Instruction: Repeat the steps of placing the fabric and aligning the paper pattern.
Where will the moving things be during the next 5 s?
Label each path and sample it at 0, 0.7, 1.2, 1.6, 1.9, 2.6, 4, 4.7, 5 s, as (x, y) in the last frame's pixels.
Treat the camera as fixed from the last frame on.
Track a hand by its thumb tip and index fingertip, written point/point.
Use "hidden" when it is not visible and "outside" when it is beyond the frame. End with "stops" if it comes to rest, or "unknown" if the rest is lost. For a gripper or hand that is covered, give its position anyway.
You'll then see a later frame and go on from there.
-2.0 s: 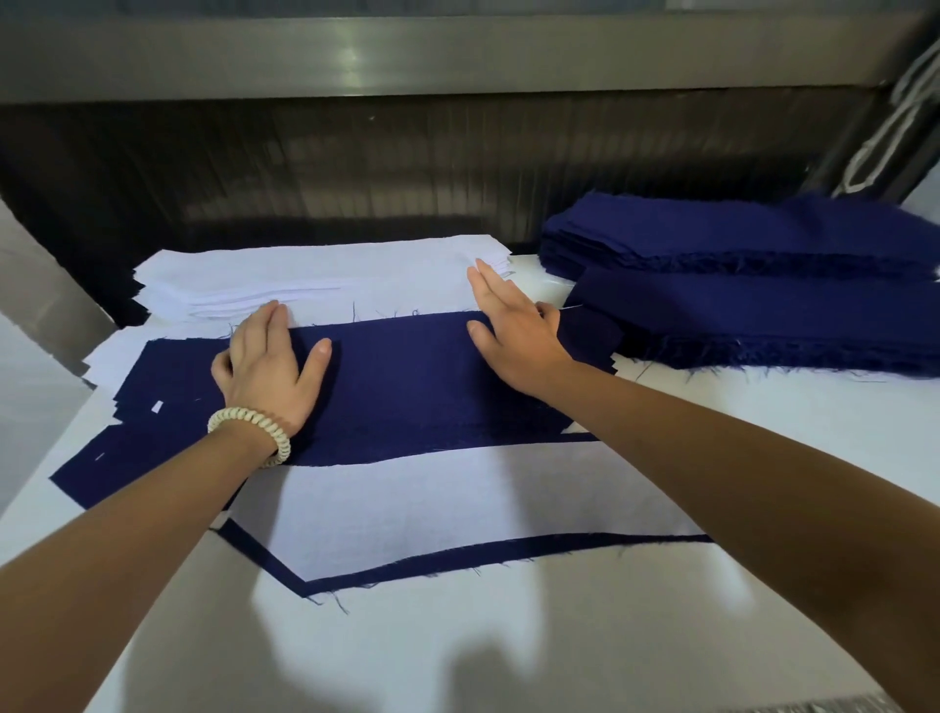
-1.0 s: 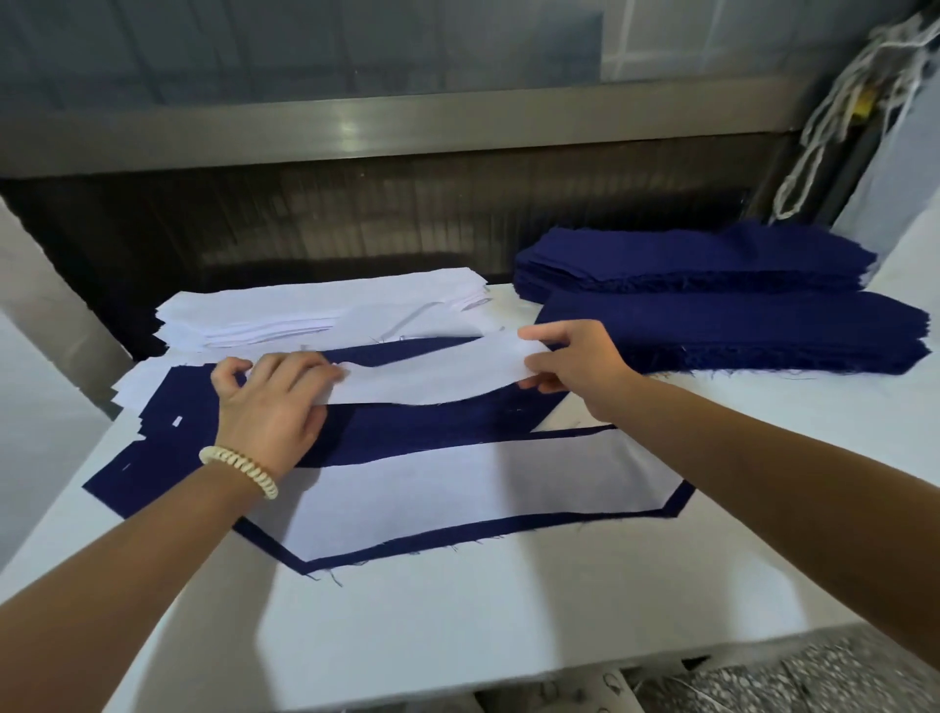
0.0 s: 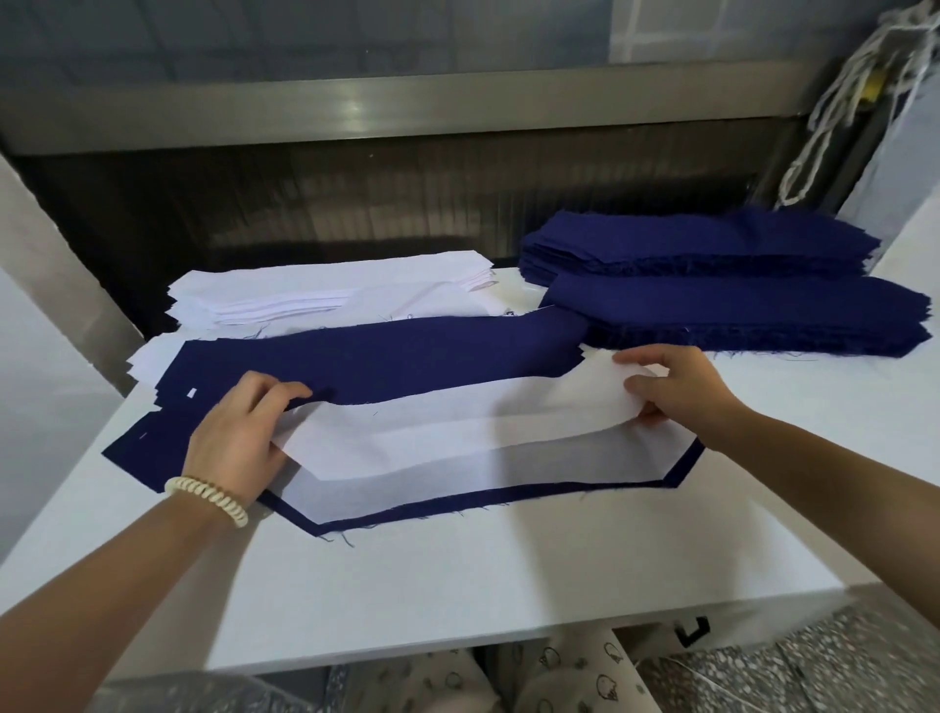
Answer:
white interfacing strip: (463, 419) (459, 421) (457, 424) (467, 446) (468, 449) (471, 451) (484, 453) (479, 463) (479, 463)
left hand: (274, 442)/(300, 397) (291, 451)/(314, 419) (294, 466)/(311, 458) (288, 498)/(303, 489) (279, 498)/(307, 481) (301, 496)/(312, 481) (333, 435)/(349, 437) (467, 375)/(483, 363) (485, 378)/(497, 360)
right hand: (630, 381)/(612, 357) (653, 403)/(615, 390) (640, 404)/(621, 394) (652, 436)/(634, 429) (675, 437)/(639, 436) (688, 432)/(650, 434) (648, 403)/(631, 390) (599, 312)/(592, 305) (607, 291)/(601, 295)

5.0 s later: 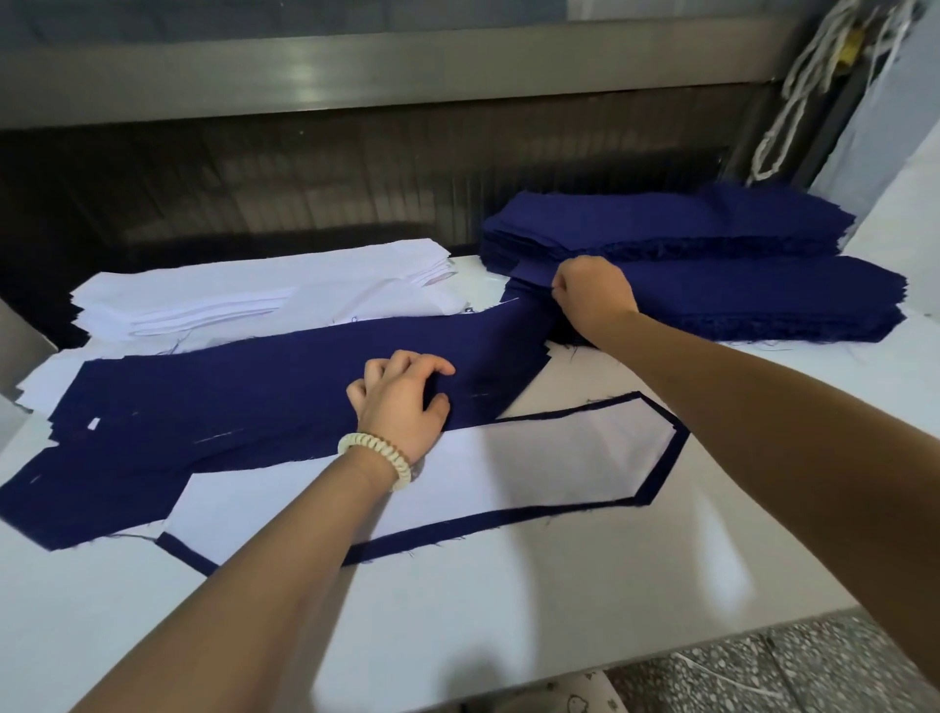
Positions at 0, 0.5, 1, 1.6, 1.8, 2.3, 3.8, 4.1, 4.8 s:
navy fabric piece: (708, 284) (672, 293) (560, 355) (468, 422) (465, 412) (454, 415) (411, 417) (409, 425) (447, 485)
left hand: (440, 388)/(454, 366) (439, 331)/(431, 263) (384, 379)/(381, 367) (302, 456)/(329, 405) (292, 450)/(317, 412) (253, 433)/(284, 418) (194, 455)/(193, 426) (180, 467)/(183, 441) (212, 500)/(234, 479)
right hand: (573, 282)/(567, 286) (488, 275)/(498, 280) (444, 398)/(429, 360) (469, 412)/(448, 410) (484, 394)/(457, 365) (470, 402)/(460, 378) (625, 349)/(621, 341) (624, 354)/(618, 342) (634, 431)/(635, 415)

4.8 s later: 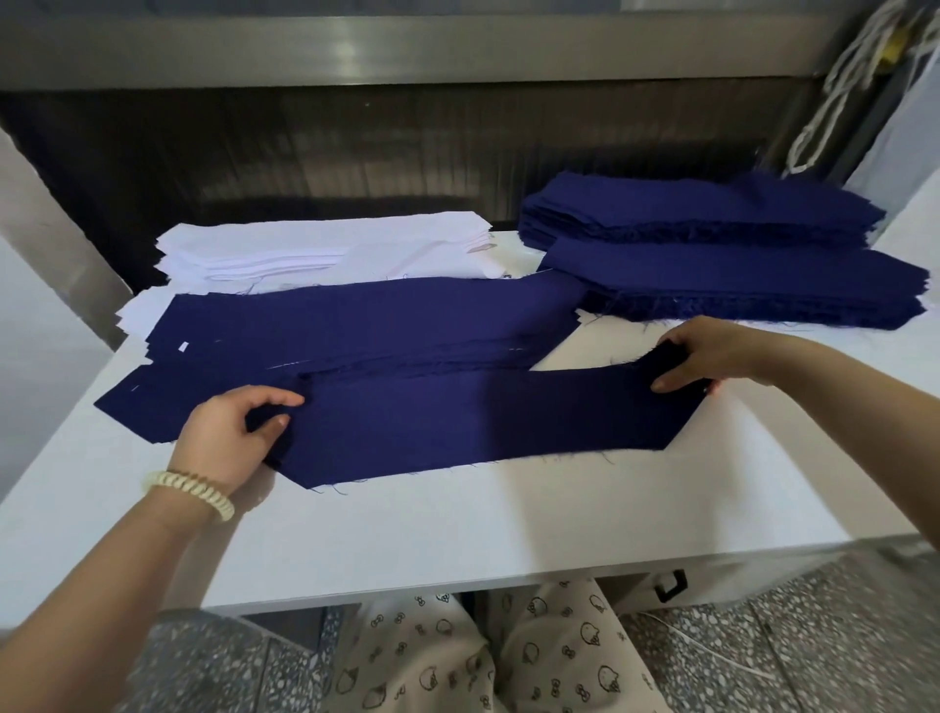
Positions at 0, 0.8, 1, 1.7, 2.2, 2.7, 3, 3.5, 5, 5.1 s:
navy fabric piece: (485, 418) (483, 416) (479, 417) (459, 381) (400, 313) (381, 308) (383, 313) stops
navy fabric piece: (734, 269) (734, 269) (734, 269) (734, 269) (734, 269) (734, 269) (734, 269) (722, 256) (742, 244) (732, 247)
left hand: (282, 416)/(301, 400) (281, 430)/(253, 396) (282, 425)/(243, 392) (249, 376)/(224, 347) (209, 314)/(216, 305) (191, 310)/(189, 308) (195, 319)/(156, 327) (328, 339)/(299, 344) (540, 289)/(557, 271) (538, 294)/(553, 282)
right hand: (653, 390)/(656, 377) (643, 388)/(657, 376) (645, 390)/(661, 384) (662, 351)/(655, 331) (575, 279)/(574, 258) (548, 280)/(547, 257) (546, 284)/(551, 252) (602, 266)/(601, 254) (594, 231)/(597, 235) (571, 238)/(575, 241)

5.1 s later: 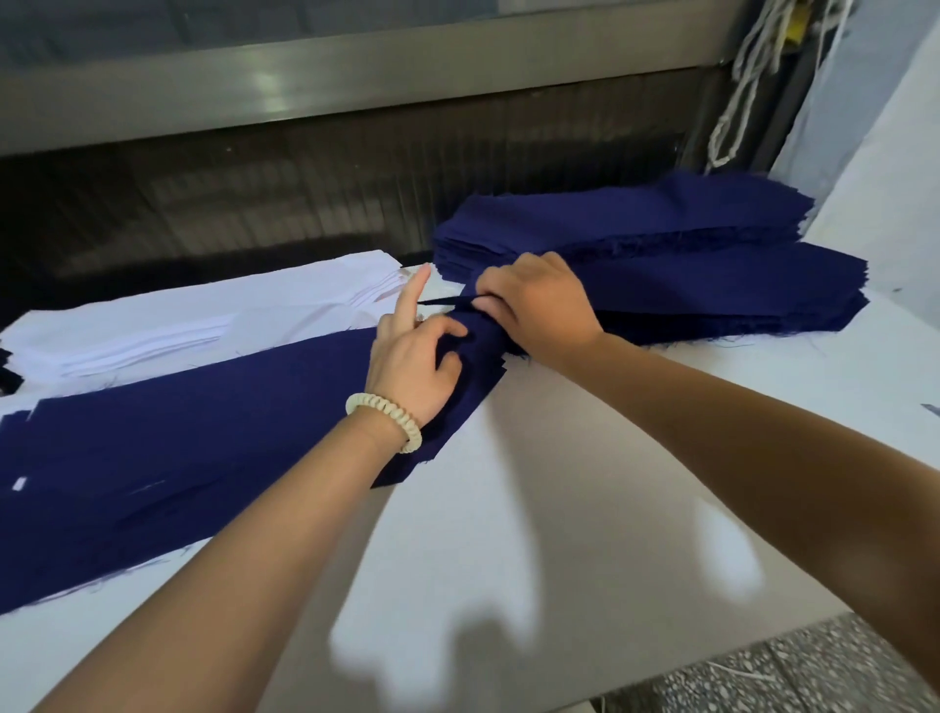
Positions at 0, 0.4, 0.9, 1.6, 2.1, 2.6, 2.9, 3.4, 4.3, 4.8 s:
navy fabric piece: (646, 284) (601, 312) (521, 389) (436, 527) (405, 538) (392, 546) stops
white interfacing strip: (279, 323) (279, 323) (279, 323) (279, 323) (279, 323) (279, 323) (279, 323) (269, 322) (298, 317) (367, 409)
left hand: (447, 351)/(463, 334) (407, 375)/(426, 371) (332, 455)/(340, 441) (180, 593)/(218, 578) (174, 619)/(194, 590) (148, 455)/(167, 437) (190, 407)/(192, 388) (217, 391)/(228, 369) (180, 357)/(200, 353) (207, 443)/(223, 435)
right hand: (473, 285)/(482, 283) (469, 355)/(462, 328) (530, 419)/(517, 402) (512, 585)/(482, 558) (511, 528)/(473, 488) (373, 381)/(353, 347) (333, 359)/(332, 329) (325, 318)/(313, 296) (360, 284)/(333, 271) (475, 368)/(477, 381)

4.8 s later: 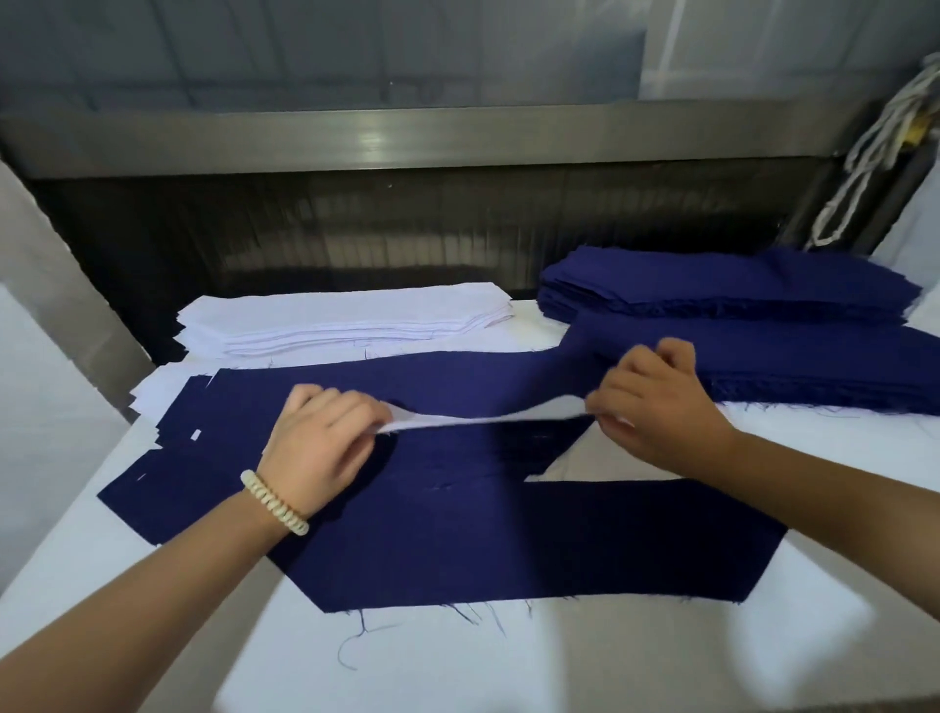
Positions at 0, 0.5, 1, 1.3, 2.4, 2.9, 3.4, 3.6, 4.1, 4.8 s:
navy fabric piece: (521, 541) (521, 541) (516, 540) (518, 549) (514, 567) stops
white interfacing strip: (477, 420) (487, 491) (494, 479) (503, 494) (511, 516) stops
left hand: (369, 423)/(383, 419) (389, 514)/(387, 514) (357, 513)/(387, 493) (357, 522)/(379, 515) (340, 518)/(376, 531) (327, 536)/(372, 534) (336, 530)/(376, 520) (344, 540)/(368, 532) (354, 531)/(368, 523) (307, 369)/(293, 361)
right hand: (600, 396)/(598, 408) (636, 518)/(610, 511) (649, 482)/(617, 480) (666, 487)/(632, 488) (683, 522)/(634, 528) (689, 524)/(641, 540) (679, 527)/(644, 512) (668, 528)/(641, 511) (671, 524)/(647, 509) (480, 363)/(476, 336)

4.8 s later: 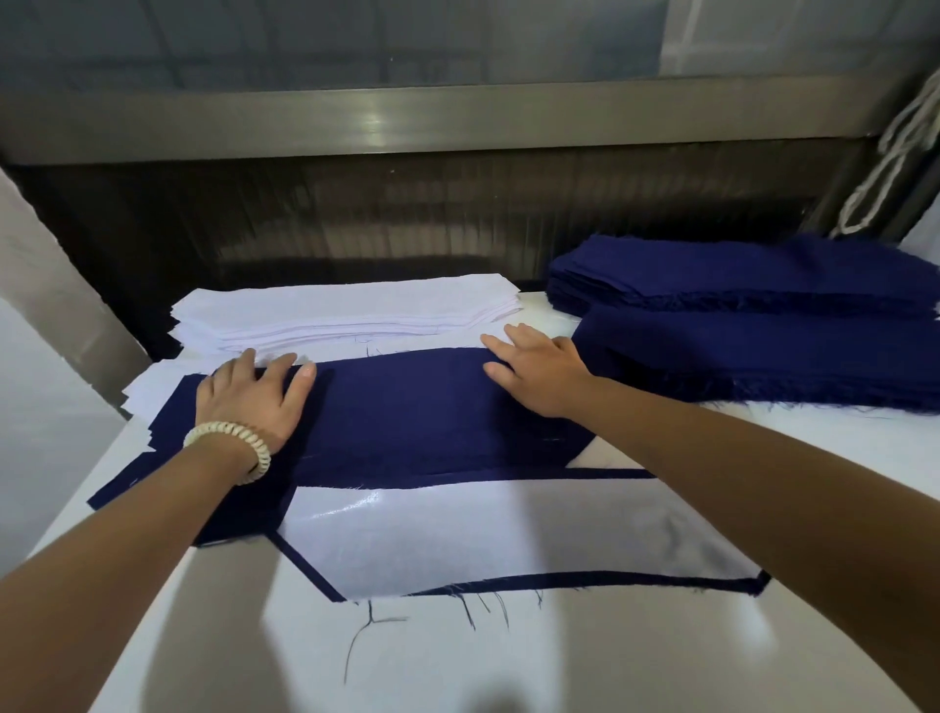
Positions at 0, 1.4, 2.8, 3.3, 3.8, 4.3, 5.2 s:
white interfacing strip: (374, 345) (373, 348) (408, 353) (472, 407) (540, 449) (540, 536) (534, 534)
left hand: (306, 367)/(292, 357) (288, 377)/(287, 373) (302, 397)/(300, 402) (320, 423)/(310, 429) (349, 440)/(315, 450) (360, 493)/(352, 502) (328, 490)/(343, 479)
right hand: (488, 360)/(484, 331) (473, 359)/(462, 347) (522, 321)/(541, 324) (619, 381)/(629, 366) (717, 428)/(743, 422) (719, 503)/(731, 489) (714, 500)/(713, 475)

